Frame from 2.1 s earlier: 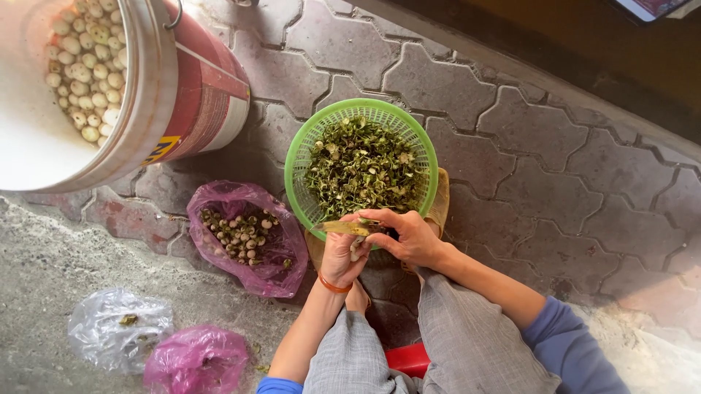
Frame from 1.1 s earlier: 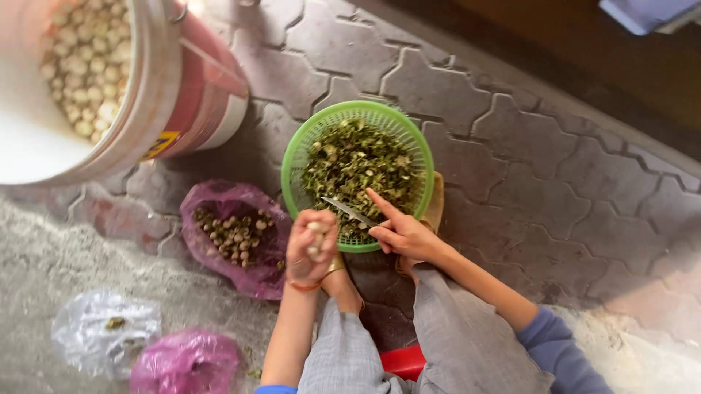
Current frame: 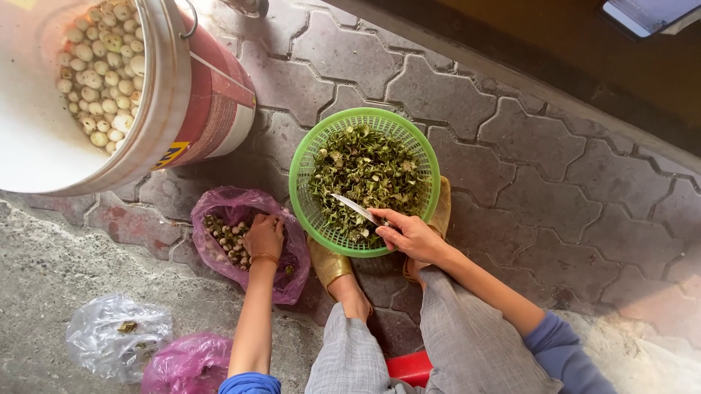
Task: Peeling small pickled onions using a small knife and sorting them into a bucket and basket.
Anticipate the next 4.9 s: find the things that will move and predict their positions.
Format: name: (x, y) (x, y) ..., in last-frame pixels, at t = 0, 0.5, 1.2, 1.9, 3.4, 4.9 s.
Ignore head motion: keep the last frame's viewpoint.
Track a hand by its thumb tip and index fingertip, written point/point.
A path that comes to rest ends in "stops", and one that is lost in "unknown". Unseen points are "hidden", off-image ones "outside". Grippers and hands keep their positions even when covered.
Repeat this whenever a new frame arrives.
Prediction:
small knife: (368, 216) (370, 210) (357, 229) (364, 236) (406, 242) (396, 243)
handful of small white onions: hidden hidden (276, 255) (360, 229) hidden hidden
left hand: (281, 221)/(277, 221) (288, 224)/(288, 219) (269, 241)/(264, 234) (360, 234)/(357, 221) unknown
right hand: (380, 227)/(368, 211) (378, 227)/(366, 198) (371, 238)/(354, 213) (375, 247)/(359, 219) (387, 220)/(378, 195) (385, 228)/(375, 199)

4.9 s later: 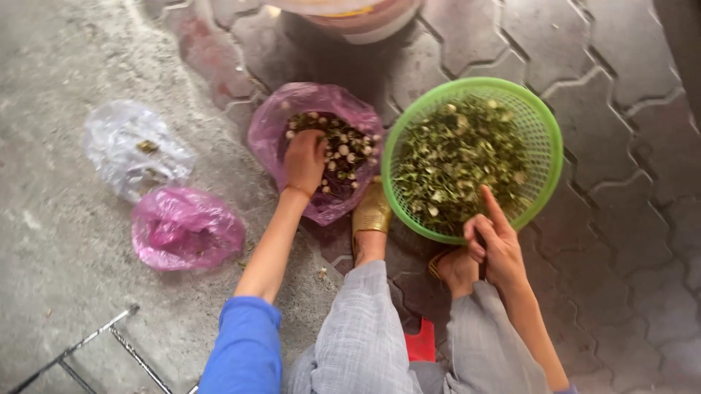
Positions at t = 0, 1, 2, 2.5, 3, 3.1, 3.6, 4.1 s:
small knife: (480, 239) (480, 220) (461, 186) (463, 192) (471, 209) (466, 207) (479, 210) (480, 226)
handful of small white onions: hidden (457, 203) (365, 168) (327, 153) (450, 196) (448, 196) (445, 206) (458, 204)
left hand: (326, 141)/(323, 133) (453, 206)/(458, 196) (305, 101)/(301, 97) (335, 153)/(331, 141) (457, 198)/(459, 183) (457, 203)/(457, 188) (461, 208)/(461, 196) (470, 204)/(472, 193)
right hand: (480, 218)/(487, 185) (482, 227)/(475, 194) (464, 204)/(463, 180) (470, 212)/(470, 184) (472, 222)/(480, 186) (469, 226)/(477, 188) (480, 222)/(487, 198) (480, 217)/(486, 203)

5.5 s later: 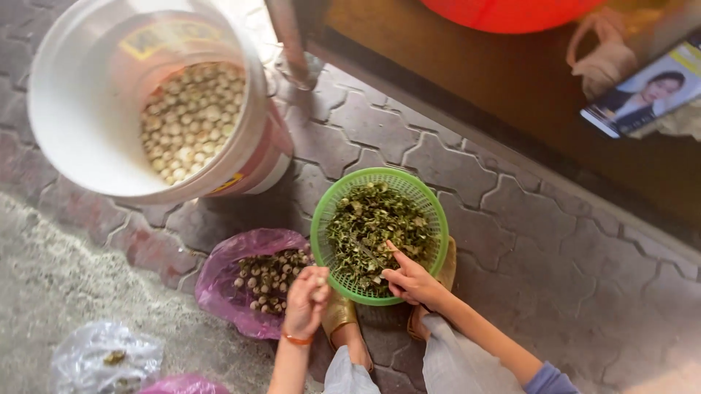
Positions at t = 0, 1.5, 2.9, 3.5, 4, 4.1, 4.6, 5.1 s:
small knife: hidden (368, 274) (385, 280) (406, 287) (373, 258) (372, 259) (378, 258) (396, 272)
handful of small white onions: (320, 288) (369, 268) (372, 268) (353, 281) hidden hidden hidden (353, 261)
left hand: (317, 276)/(322, 273) (370, 272)/(367, 259) (367, 267)/(369, 259) (348, 273)/(354, 267) (257, 280)/(256, 277) (263, 282)/(259, 282) (257, 279)/(252, 278) (358, 264)/(353, 247)
right hand: (384, 272)/(387, 240) (379, 283)/(370, 257) (391, 282)/(376, 256) (397, 268)/(385, 243) (385, 273)/(378, 244) (383, 273)/(376, 246) (388, 273)/(376, 253) (398, 273)/(383, 246)

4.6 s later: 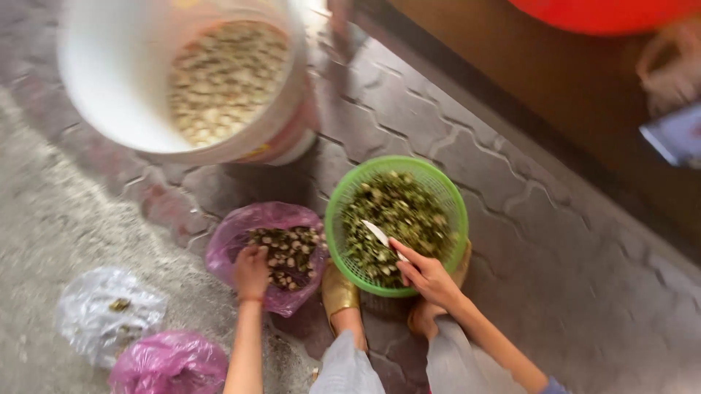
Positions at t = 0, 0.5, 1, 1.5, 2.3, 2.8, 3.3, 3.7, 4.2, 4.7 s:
small knife: (391, 246) (409, 263) (402, 262) (400, 266) (398, 241) (394, 242) (395, 262) (404, 263) (431, 248) (413, 265)
handful of small white onions: hidden (366, 245) (389, 261) (390, 261) (313, 263) (271, 264) (381, 253) (386, 256) stops
left hand: (265, 249)/(260, 247) (371, 249)/(368, 231) (398, 262)/(395, 250) (393, 259)/(395, 248) (278, 264)/(269, 262) (270, 259)/(268, 254) (387, 253)/(386, 240) (397, 259)/(395, 244) stops
right hand: (400, 262)/(390, 241) (411, 264)/(399, 235) (410, 273)/(402, 245) (413, 273)/(402, 244) (409, 257)/(403, 228) (408, 260)/(397, 235) (405, 272)/(397, 238) (414, 278)/(405, 245) (427, 260)/(415, 241) (419, 271)/(406, 241)

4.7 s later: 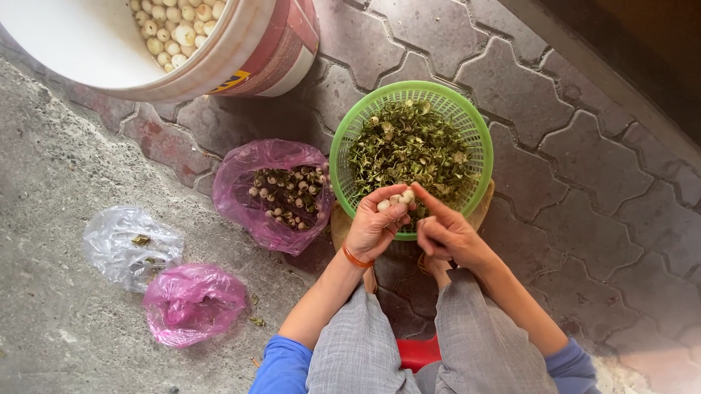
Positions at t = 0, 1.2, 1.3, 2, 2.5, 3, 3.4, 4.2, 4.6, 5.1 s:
small knife: (422, 213) (426, 224) (429, 226) (402, 215) (434, 202) (408, 213) (407, 213) (434, 230) (442, 236) (407, 186)
handful of small white onions: (396, 201) (386, 204) (388, 204) (385, 209) (396, 214) (392, 206) (401, 216) (384, 220) (375, 220) (365, 221)
left hand: (404, 208)/(404, 188) (390, 200)/(393, 184) (393, 203)/(393, 187) (395, 209)/(393, 193) (404, 212)/(406, 194) (402, 204)/(403, 190) (405, 209)/(411, 200) (386, 208)/(395, 189) (308, 193)/(307, 195) (276, 178)/(269, 175)
right hand: (428, 220)/(415, 187) (428, 212)/(417, 184) (427, 215)/(416, 185) (411, 228)/(402, 194) (434, 213)/(422, 187) (415, 226)/(412, 183) (415, 224)/(404, 199) (430, 214)/(426, 174) (435, 216)/(428, 184) (413, 207)/(409, 180)

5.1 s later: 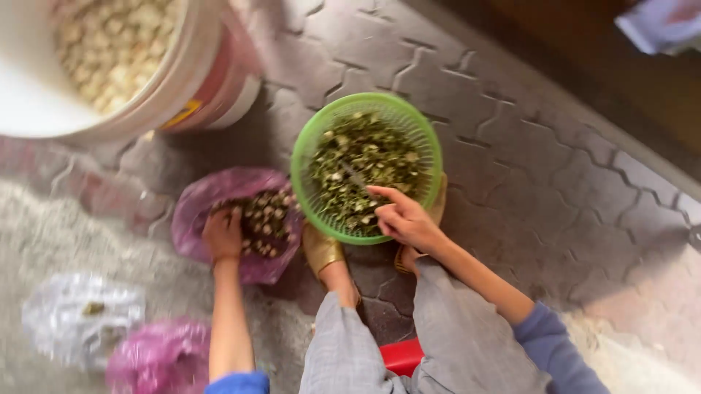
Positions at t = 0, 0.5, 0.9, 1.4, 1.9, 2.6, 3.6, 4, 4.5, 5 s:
small knife: (370, 192) (361, 224) (375, 225) (379, 218) (391, 227) (385, 226) (382, 203) (377, 194) (382, 194) (374, 199)
handful of small white onions: (338, 233) (329, 236) (360, 222) (362, 227) (366, 220) (364, 223) (307, 242) (291, 246) (272, 251) (254, 256)
left hand: (237, 211)/(229, 210) (336, 225)/(333, 213) (372, 222)/(367, 204) (381, 220)/(375, 204) (381, 216)/(375, 200) (364, 211)/(368, 198) (301, 224)/(309, 223) (255, 245)/(250, 240) (244, 248)/(237, 243) (248, 236)/(241, 229)
right hand: (381, 210)/(372, 186) (375, 235)/(358, 204) (388, 235)/(378, 200) (391, 229)/(387, 209) (397, 232)/(379, 199) (391, 230)/(374, 201) (391, 215)/(380, 185) (390, 213)/(375, 187) (392, 208)/(382, 180) (388, 213)/(373, 191)

